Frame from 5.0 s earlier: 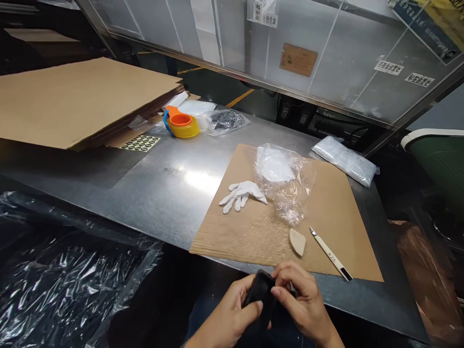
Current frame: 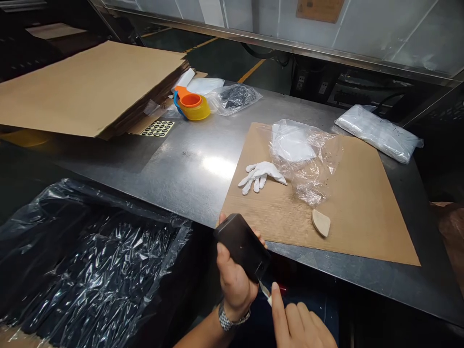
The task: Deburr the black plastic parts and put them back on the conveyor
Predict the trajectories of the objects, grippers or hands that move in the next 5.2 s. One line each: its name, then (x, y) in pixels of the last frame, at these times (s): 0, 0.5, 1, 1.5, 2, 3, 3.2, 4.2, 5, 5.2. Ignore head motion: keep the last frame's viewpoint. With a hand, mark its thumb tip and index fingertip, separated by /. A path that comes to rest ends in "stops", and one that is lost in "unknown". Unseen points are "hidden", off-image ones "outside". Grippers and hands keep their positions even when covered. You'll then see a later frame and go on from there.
black plastic part: (243, 247) (250, 245) (252, 248) (254, 248) (259, 250) (264, 247) (269, 249) (277, 270) stops
utility knife: hidden (294, 279) (291, 293) (295, 290) (295, 290) (308, 301) (348, 237) (355, 228) stops
left hand: (220, 239)/(222, 215) (236, 226)/(259, 229) (237, 228)/(246, 212) (240, 228)/(247, 213) (248, 225)/(256, 216) (255, 221)/(276, 230) (264, 226)/(282, 238) (277, 238)/(293, 256) (274, 237)/(292, 262) (276, 240)/(295, 270)

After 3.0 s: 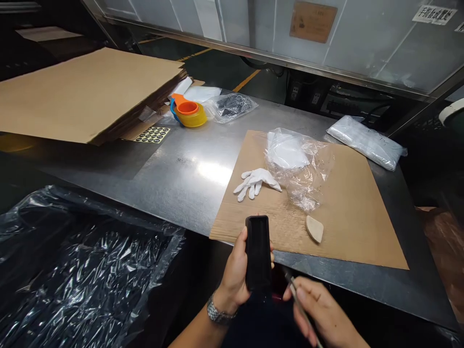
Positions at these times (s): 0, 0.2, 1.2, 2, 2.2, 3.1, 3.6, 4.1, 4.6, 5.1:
black plastic part: (258, 255) (264, 257) (271, 278) (272, 277) (273, 279) (269, 289) (269, 294) (267, 294) (268, 305) (269, 263)
utility knife: (301, 308) (339, 242) (346, 233) stops
left hand: (250, 229)/(271, 237) (258, 234)/(277, 245) (271, 246)/(287, 264) (268, 244)/(286, 269) (271, 247)/(289, 277) (269, 251)/(290, 288) (269, 254)/(289, 277) (267, 256)/(285, 290) (268, 260)/(291, 306) (276, 258)/(274, 238)
right hand: (297, 285)/(285, 298) (334, 239)/(331, 236) (269, 274)/(269, 270) (278, 340)/(267, 316) (298, 334)/(280, 322) (301, 252)/(294, 240) (291, 254)/(281, 257) (277, 279)/(276, 250) (280, 248)/(282, 264) (282, 257)/(283, 232)

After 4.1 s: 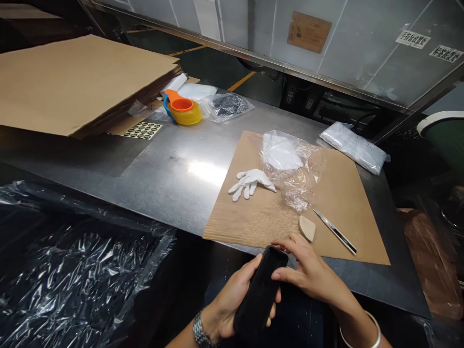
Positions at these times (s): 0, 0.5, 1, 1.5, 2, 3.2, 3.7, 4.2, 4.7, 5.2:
black plastic part: (262, 291) (263, 301) (264, 261) (276, 273) (276, 278) (275, 279) (277, 280) (284, 284) (281, 281) (288, 281)
left hand: (261, 255)/(280, 287) (263, 258)/(285, 301) (271, 256)/(269, 237) (272, 275)/(275, 246) (271, 279)/(274, 248) (269, 281)/(274, 252) (272, 283)/(279, 251) (274, 295)/(282, 260) (274, 289)/(278, 253) (276, 290)/(280, 256)
right hand: (272, 276)/(271, 248) (275, 246)/(277, 261) (277, 255)/(278, 231) (280, 247)/(279, 231) (277, 265)/(286, 245) (275, 269)/(277, 259) (277, 271)/(280, 272) (293, 252)/(288, 249) (292, 255)/(284, 244) (292, 253)/(282, 244)

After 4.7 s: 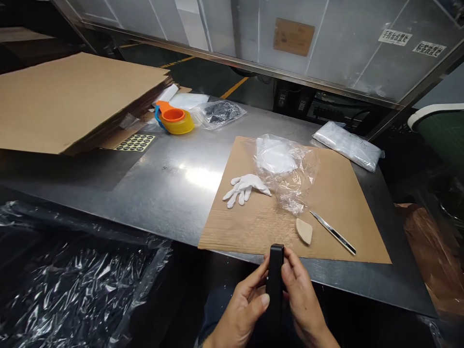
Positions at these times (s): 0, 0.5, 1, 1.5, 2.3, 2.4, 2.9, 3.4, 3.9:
left hand: (267, 298)/(271, 259) (269, 299)/(273, 262) (272, 302)/(277, 265) (271, 311)/(276, 268) (271, 297)/(275, 266) (271, 297)/(275, 266) (267, 294)/(274, 268) (269, 295)/(272, 270) (273, 299)/(273, 275)
right hand: (285, 260)/(278, 249) (285, 259)/(276, 249) (286, 253)/(277, 254) (285, 255)/(279, 255) (282, 256)/(279, 252) (281, 256)/(279, 252) (282, 256)/(276, 256) stops

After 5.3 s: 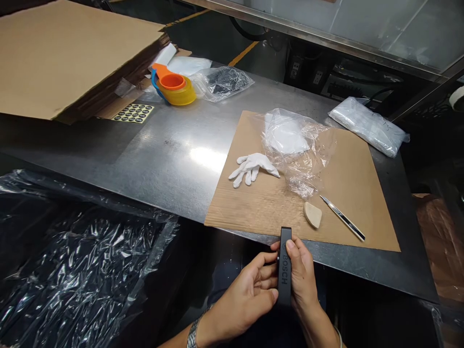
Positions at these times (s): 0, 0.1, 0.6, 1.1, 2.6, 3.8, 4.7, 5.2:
black plastic part: (285, 268) (284, 268) (287, 267) (289, 264) (300, 251) (300, 248) (282, 214) (282, 208)
left hand: (284, 292)/(285, 256) (284, 293)/(286, 257) (281, 291)/(288, 260) (287, 288)/(288, 256) (282, 274)/(288, 256) (280, 267)/(283, 259) (277, 220)/(275, 212) unknown
right hand: (288, 238)/(282, 240) (287, 238)/(281, 240) (291, 236)/(278, 245) (296, 233)/(277, 247) (309, 225)/(307, 223) (304, 220)/(304, 217) (306, 164)/(301, 161) (286, 142)/(287, 140)

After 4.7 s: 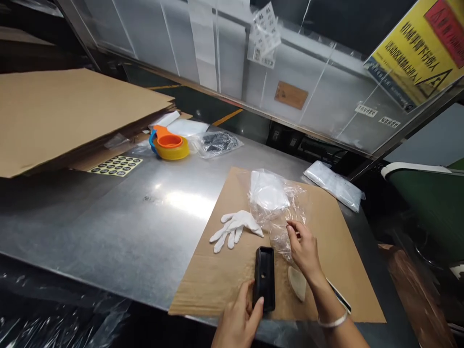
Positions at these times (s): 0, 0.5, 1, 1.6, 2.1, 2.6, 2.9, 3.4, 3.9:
black plastic part: (265, 278) (265, 270) (265, 270) (265, 270) (265, 270) (265, 270) (265, 270) (264, 269) (248, 312)
small clear plastic bag: hidden hidden (287, 227) (271, 261) (274, 279) (279, 285) (267, 296) (230, 257) (234, 266)
right hand: (288, 228)/(283, 224) (269, 200)/(270, 196) (299, 211)/(291, 220) (308, 244)/(283, 249) (283, 278)/(291, 287) (281, 284)/(289, 293) (264, 281)/(265, 292) (262, 288)/(264, 277) (258, 339)/outside

